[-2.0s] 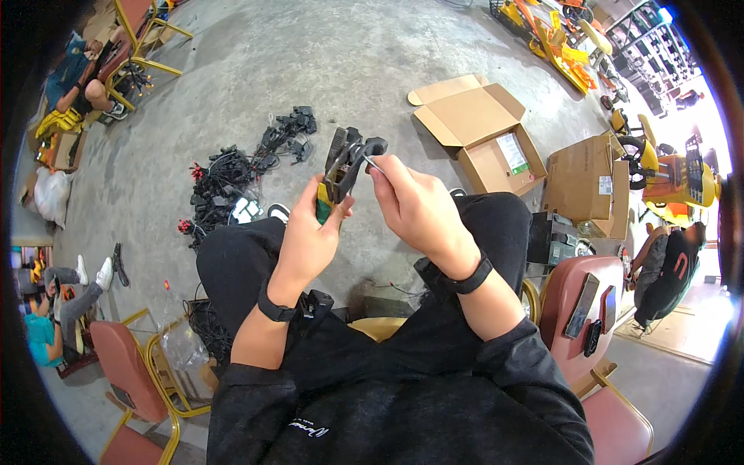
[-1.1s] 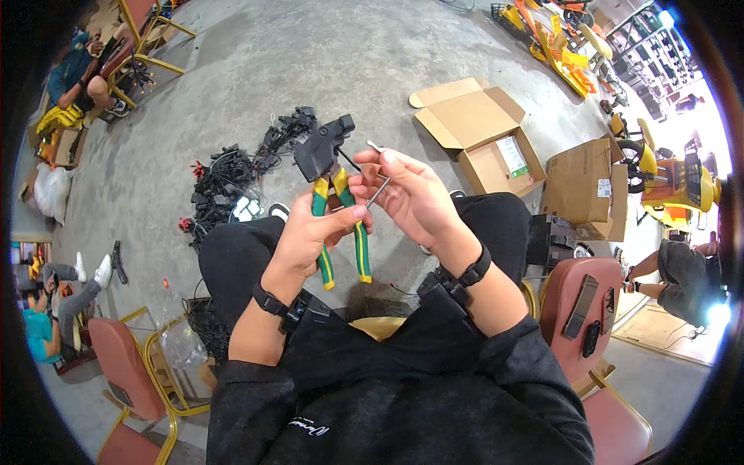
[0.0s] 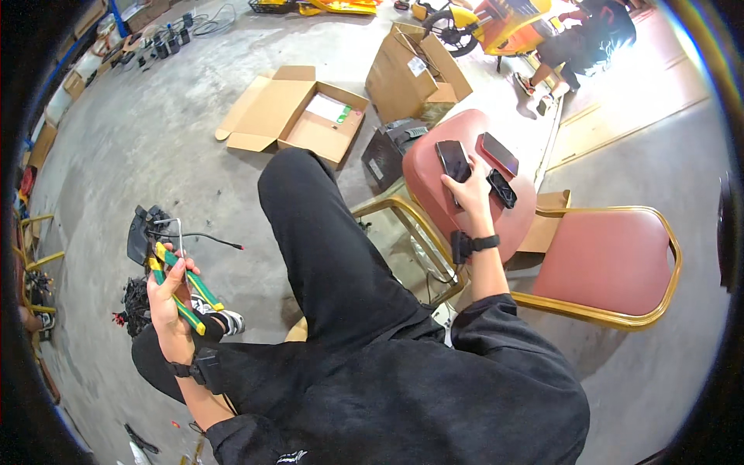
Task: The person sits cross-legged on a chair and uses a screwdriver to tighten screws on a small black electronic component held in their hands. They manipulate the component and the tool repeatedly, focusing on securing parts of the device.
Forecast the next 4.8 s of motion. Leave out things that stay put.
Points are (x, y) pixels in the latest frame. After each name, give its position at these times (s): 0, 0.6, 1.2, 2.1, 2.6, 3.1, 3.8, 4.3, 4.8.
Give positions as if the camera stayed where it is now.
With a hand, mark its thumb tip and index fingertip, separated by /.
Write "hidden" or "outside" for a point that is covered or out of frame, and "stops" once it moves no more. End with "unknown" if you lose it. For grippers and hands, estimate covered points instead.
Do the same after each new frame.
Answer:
black brake lever housing with cable: (143, 234) (163, 276) (174, 313) (179, 287) (206, 284) (218, 287) stops
green and yellow pliers: (178, 285) (215, 327) (245, 355) (216, 317) (227, 313) (226, 321) stops
silver hex key: (179, 234) (206, 275) (252, 321) (203, 274) (220, 281) (216, 275) (218, 272) (216, 276) (243, 283)
left hand: (180, 262)/(172, 245) (216, 307)/(197, 286) (247, 335)/(222, 312) (209, 295)/(203, 290) (227, 294)/(221, 292) (231, 309)/(218, 301) (234, 303)/(222, 298) (232, 307)/(216, 298) (228, 313)/(202, 298)
right hand: (445, 176)/(472, 155) (348, 224)/(350, 198) (239, 301)/(229, 308) (217, 263)/(211, 272) (220, 271)/(214, 279) (222, 270)/(219, 286) (226, 275)/(217, 266) (222, 271)/(223, 288) (226, 263)/(227, 284)

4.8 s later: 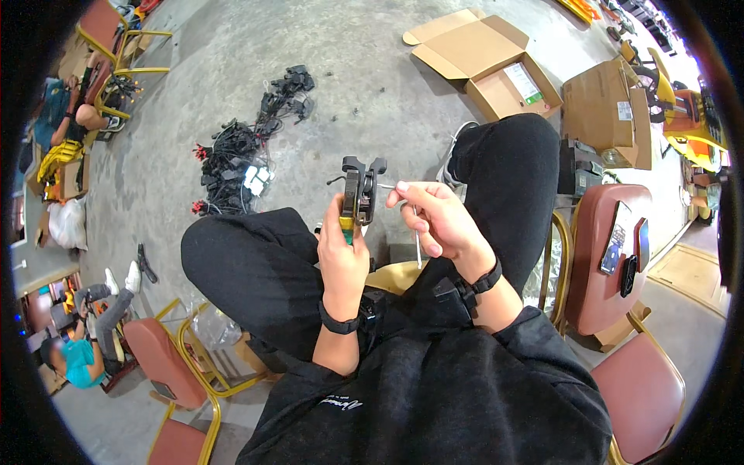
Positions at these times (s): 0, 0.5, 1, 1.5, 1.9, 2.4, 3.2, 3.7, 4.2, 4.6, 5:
black brake lever housing with cable: (362, 187) (362, 186) (364, 184) (359, 181) (359, 186) (371, 175) (382, 167) (389, 153) (389, 153) (389, 153) hidden
green and yellow pliers: (348, 228) (347, 227) (351, 225) (355, 221) (378, 245) (377, 243) (360, 192) (356, 161) stops
silver hex key: (412, 215) (407, 211) (404, 214) (404, 204) (379, 194) (385, 188) hidden hidden hidden hidden hidden
small glossy black case: (628, 276) (628, 276) (628, 276) (628, 276) (628, 276) (628, 276) (628, 276) (628, 276) (623, 278) (630, 250) (638, 255)
left hand: (356, 226)/(337, 194) (357, 225)/(342, 196) (361, 221)/(348, 199) (375, 209)/(359, 201) (394, 225)/(382, 205) (392, 216)/(384, 203) (367, 189)/(365, 189) (351, 174)/(345, 168) (348, 140)/(340, 145) (338, 104)/(340, 109) (385, 107)/(404, 107)
right hand: (405, 182)/(390, 204) (402, 182)/(382, 202) (395, 184)/(384, 199) (399, 184)/(388, 193) (389, 196)/(375, 206) (383, 210)/(386, 197) (393, 238)/(401, 211) (613, 247)/(616, 236) (612, 289)/(627, 282) (624, 247)/(635, 244) (659, 242)/(647, 237)

